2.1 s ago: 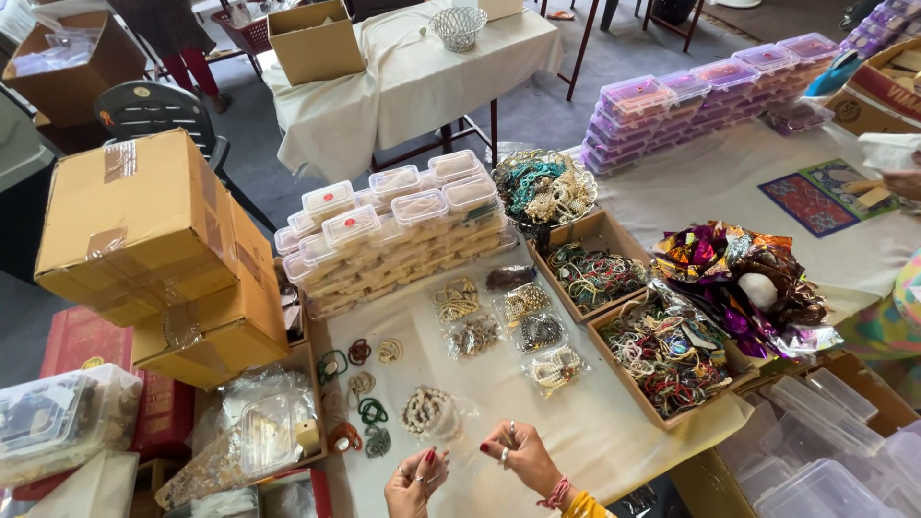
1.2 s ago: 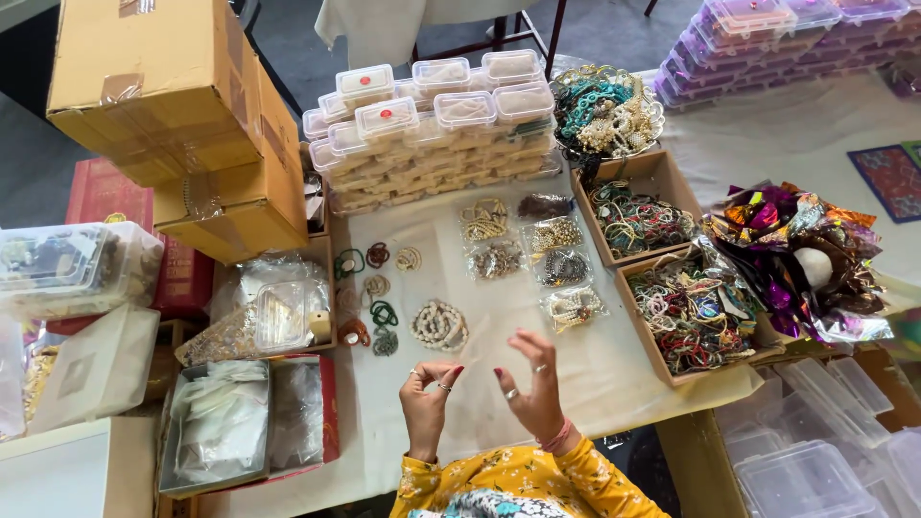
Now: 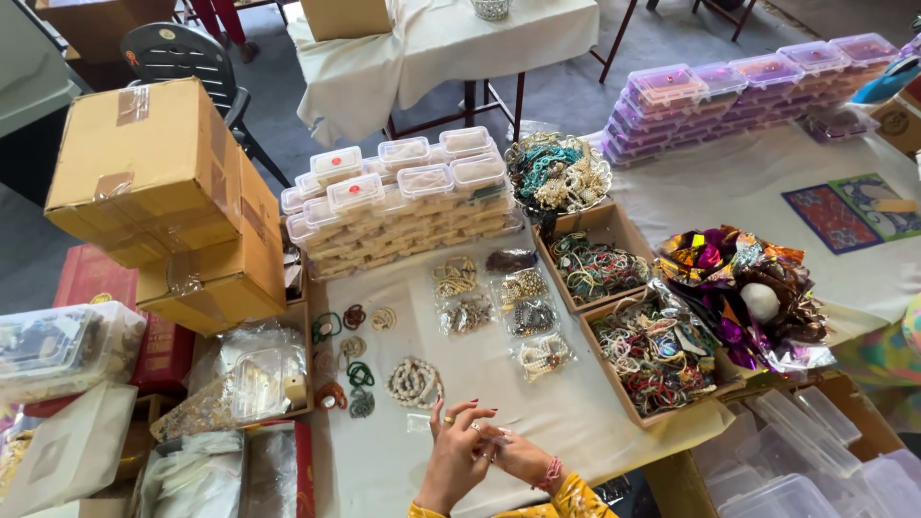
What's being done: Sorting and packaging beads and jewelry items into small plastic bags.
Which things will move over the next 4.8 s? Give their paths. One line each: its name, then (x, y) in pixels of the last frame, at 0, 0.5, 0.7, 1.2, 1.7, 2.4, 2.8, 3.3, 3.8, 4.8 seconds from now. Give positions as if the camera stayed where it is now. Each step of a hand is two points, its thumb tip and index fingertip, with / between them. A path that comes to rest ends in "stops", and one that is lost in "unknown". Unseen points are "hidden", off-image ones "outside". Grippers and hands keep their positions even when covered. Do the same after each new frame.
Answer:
white bead necklace: (414, 383) (414, 383) (414, 383) (414, 383) (414, 383) (405, 380) (407, 380) (456, 339) (425, 366) (422, 380)
clear plastic bag: (439, 422) (491, 400) (493, 394) (477, 382) (429, 398) (351, 399) (354, 408) (388, 407) (397, 412) (412, 406)
left hand: (490, 445)/(497, 435) (520, 433)/(484, 383) (498, 423)/(484, 390) (498, 442)/(490, 409) (422, 428)/(424, 386) (393, 400)/(325, 375) (400, 400)/(330, 378) (436, 405)/(366, 368) (440, 411)/(384, 370) (447, 407)/(408, 374)
right hand: (484, 437)/(469, 434) (515, 385)/(478, 372) (508, 382)/(472, 369) (487, 373)/(454, 361) (425, 390)/(399, 382) (418, 390)/(423, 354) (419, 399)/(412, 383) (462, 342)/(448, 336) (426, 383)/(426, 362) (407, 404)/(415, 393)

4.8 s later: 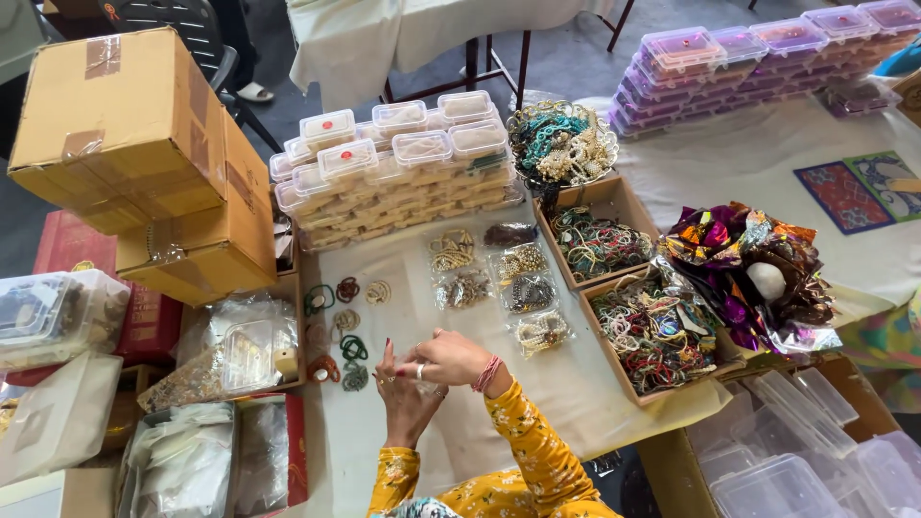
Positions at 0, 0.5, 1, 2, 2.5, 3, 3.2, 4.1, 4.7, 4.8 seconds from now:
white bead necklace: (421, 351) (419, 359) (427, 374) (426, 353) (425, 360) (419, 355) (423, 360) (442, 329) (438, 379) (437, 379)
clear plastic bag: (410, 377) (415, 365) (426, 374) (425, 353) (422, 352) (418, 345) (423, 347) (443, 328) (438, 372) (437, 373)
left hand: (446, 379)/(406, 346) (432, 374)/(374, 345) (414, 370)/(426, 352) (413, 368)/(418, 346) (402, 366)/(414, 333) (385, 362)/(403, 321) (398, 365)/(412, 323) (396, 361)/(372, 329) (397, 365)/(398, 363) (398, 366)/(397, 359)
right hand: (406, 375)/(414, 364) (434, 351)/(424, 345) (430, 341)/(426, 330) (467, 326)/(462, 308) (463, 346)/(448, 323) (457, 358)/(450, 336) (453, 356)/(444, 342) (461, 340)/(455, 337) (440, 360)/(439, 303) (439, 361)/(438, 322)

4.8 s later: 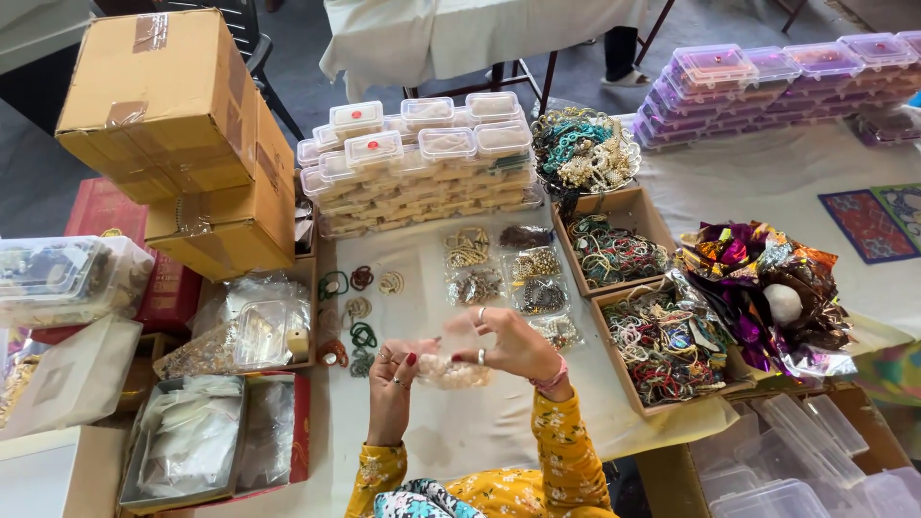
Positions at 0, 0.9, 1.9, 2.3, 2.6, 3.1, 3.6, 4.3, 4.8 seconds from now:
left hand: (414, 358)/(413, 350) (415, 350)/(424, 345) (434, 349)/(440, 343) (427, 353)/(427, 341) (429, 350)/(412, 338) (437, 358)/(440, 348) (420, 349)/(425, 345) (431, 352)/(440, 349) (423, 347)/(427, 336)
right hand: (456, 355)/(457, 316) (452, 333)/(444, 335) (475, 340)/(466, 338) (470, 345)/(460, 346) (470, 350)/(460, 350) (474, 343)/(465, 341) (474, 348)/(477, 351) (474, 347)/(467, 342) (483, 330)/(481, 318)

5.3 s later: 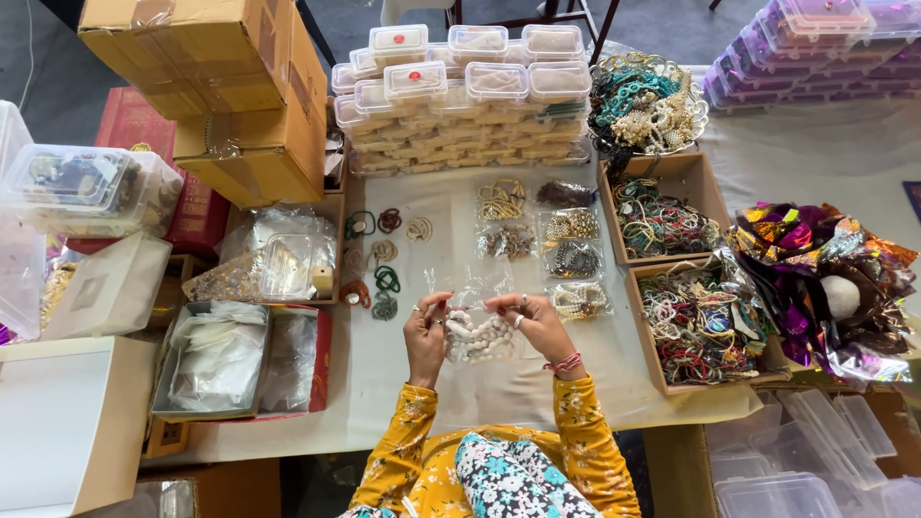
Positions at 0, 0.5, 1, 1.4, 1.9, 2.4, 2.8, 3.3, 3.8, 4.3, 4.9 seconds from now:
white bead necklace: (476, 335) (486, 327) (480, 319) (476, 310) (488, 326) (473, 307) (475, 301) (476, 309) (486, 314) (483, 312) (477, 303)
clear plastic bag: (475, 319) (484, 310) (480, 307) (476, 307) (488, 323) (474, 304) (475, 300) (476, 306) (486, 311) (483, 311) (477, 302)
left hand: (443, 306)/(447, 294) (467, 326)/(462, 291) (469, 331)/(458, 288) (464, 325)/(457, 291) (471, 324)/(463, 308) (454, 313)/(445, 296) (452, 309)/(457, 306) (441, 302)/(455, 307) (443, 310)/(457, 325) (462, 318)/(465, 315) (459, 314)/(466, 326)
right hand: (507, 310)/(491, 300) (508, 313)/(498, 285) (497, 324)/(494, 285) (496, 317)/(496, 293) (511, 309)/(509, 303) (499, 312)/(507, 273) (502, 309)/(504, 279) (513, 291)/(505, 294) (526, 286)/(517, 301) (520, 288)/(515, 305) (512, 295)/(506, 307)

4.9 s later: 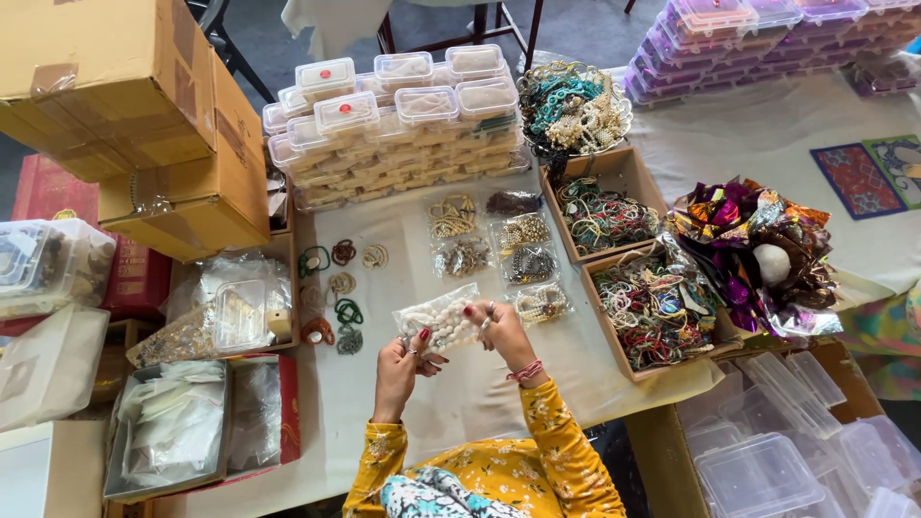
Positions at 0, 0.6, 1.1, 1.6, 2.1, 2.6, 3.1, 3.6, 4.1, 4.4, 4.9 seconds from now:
white bead necklace: (439, 319) (438, 320) (436, 316) (438, 307) (447, 310) (471, 321) (462, 318) (466, 300) (470, 293) (477, 286) (477, 286)
clear plastic bag: (439, 318) (438, 319) (436, 315) (438, 305) (446, 308) (471, 321) (462, 318) (466, 300) (470, 293) (477, 286) (477, 286)
left hand: (422, 333)/(431, 344) (417, 331)/(424, 350) (417, 331)/(428, 357) (419, 335)/(430, 341) (426, 337)/(422, 317) (425, 363)/(428, 357) (426, 359)/(431, 352) (427, 359)/(434, 353) (426, 360)/(432, 354) stops
right hand: (472, 306)/(468, 318) (462, 318)/(453, 316) (466, 313)/(458, 303) (473, 309)/(462, 298) (479, 308)/(469, 302) (491, 321)/(493, 319) (475, 325)/(480, 297) (469, 315)/(467, 283) (474, 310)/(477, 277) (500, 332)/(517, 296) (513, 335)/(531, 300)

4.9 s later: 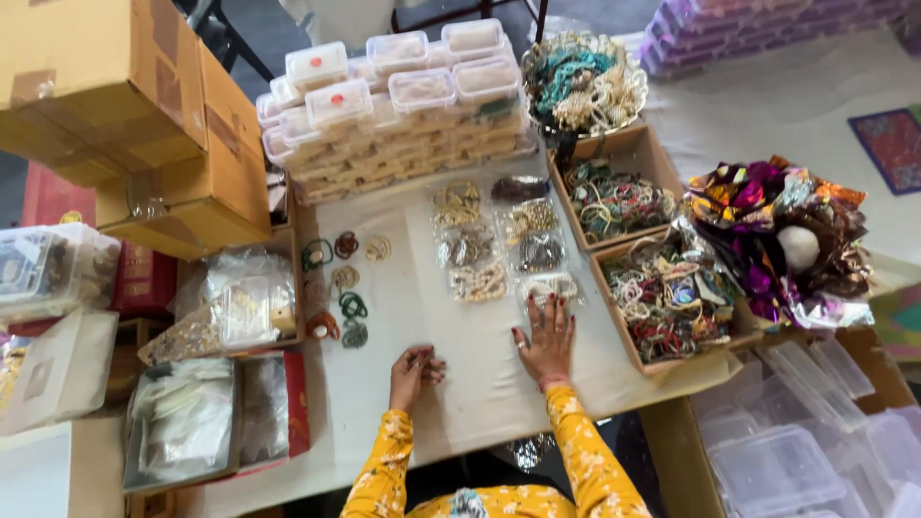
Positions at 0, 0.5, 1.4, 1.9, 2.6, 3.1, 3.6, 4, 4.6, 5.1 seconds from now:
small clear plastic pouch: hidden hidden hidden hidden hidden hidden (307, 365) (401, 325) (443, 298) (445, 300)
small clear plastic pouch: hidden hidden hidden hidden hidden hidden (305, 372) (384, 344) (319, 357) hidden
left hand: (423, 353)/(429, 349) (413, 369)/(418, 363) (226, 356)/(226, 349) (296, 259)/(288, 250) (268, 353)/(269, 347) (289, 421)/(278, 415) (304, 376)/(296, 376) (367, 350)/(375, 344) (305, 365)/(305, 352) (278, 400)/(271, 391)
right hand: (514, 330)/(531, 295) (517, 330)/(531, 296) (484, 355)/(481, 337) (453, 376)/(447, 361) (422, 384)/(413, 372) (325, 411)/(310, 403) (319, 378)/(313, 352) (407, 326)/(403, 325) (448, 298)/(457, 283) (459, 297)/(465, 284)

